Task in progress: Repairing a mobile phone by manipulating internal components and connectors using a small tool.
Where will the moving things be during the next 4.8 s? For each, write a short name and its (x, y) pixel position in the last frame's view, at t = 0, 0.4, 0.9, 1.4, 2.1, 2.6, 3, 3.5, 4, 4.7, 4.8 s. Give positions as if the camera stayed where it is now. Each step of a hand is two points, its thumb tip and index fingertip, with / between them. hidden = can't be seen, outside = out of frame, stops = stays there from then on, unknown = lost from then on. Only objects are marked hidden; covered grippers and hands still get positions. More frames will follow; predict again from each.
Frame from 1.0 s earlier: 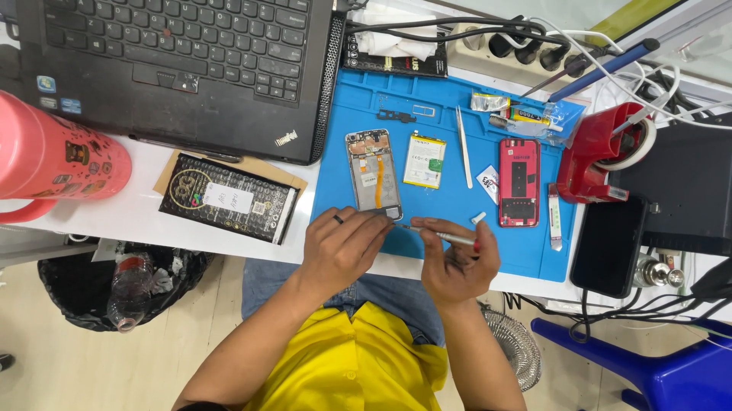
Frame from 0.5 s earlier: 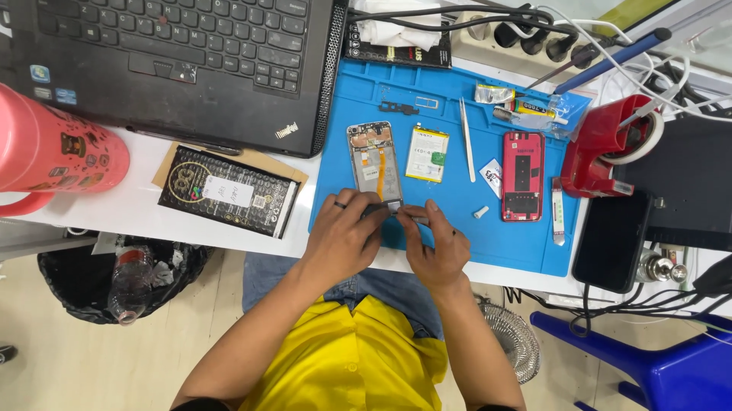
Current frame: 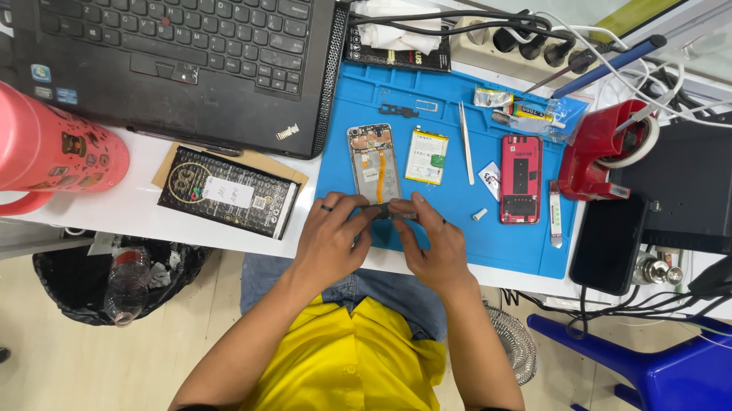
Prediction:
silver precision screwdriver with red cap: hidden hidden hidden hidden (442, 212) (452, 227) (442, 224) (418, 223) (410, 223) hidden hidden
left hand: (364, 224)/(377, 212) (358, 221)/(373, 214) (357, 220)/(371, 214) (355, 218)/(370, 213) (386, 221)/(392, 216) (376, 219)/(383, 218) (379, 220)/(388, 218) (369, 224)/(382, 217) (363, 223)/(375, 215) (350, 217)/(363, 211) (350, 216)/(363, 211)
right hand: (401, 222)/(414, 192) (394, 215)/(398, 194) (394, 217)/(391, 191) (396, 217)/(395, 192) (430, 215)/(477, 182) (439, 229)/(494, 202) (430, 225)/(482, 199) (402, 221)/(431, 200) (397, 221)/(416, 201) (385, 218)/(381, 196) (379, 217)/(391, 194)

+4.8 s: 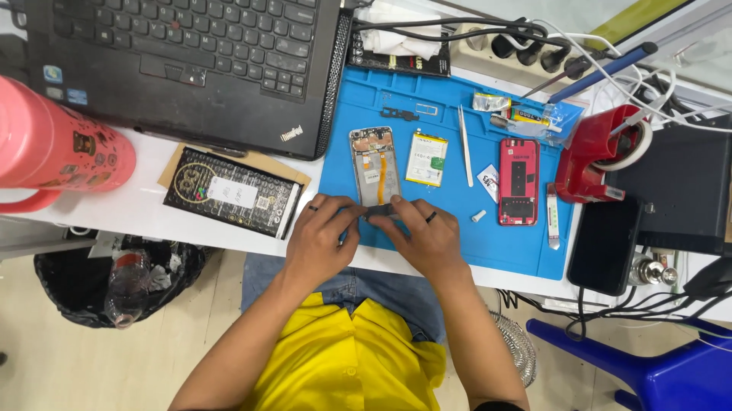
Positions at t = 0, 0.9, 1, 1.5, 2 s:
right hand: (381, 218)/(393, 195) (379, 217)/(380, 189) (387, 217)/(379, 189) (432, 93)/(468, 56) (423, 83)/(453, 53)

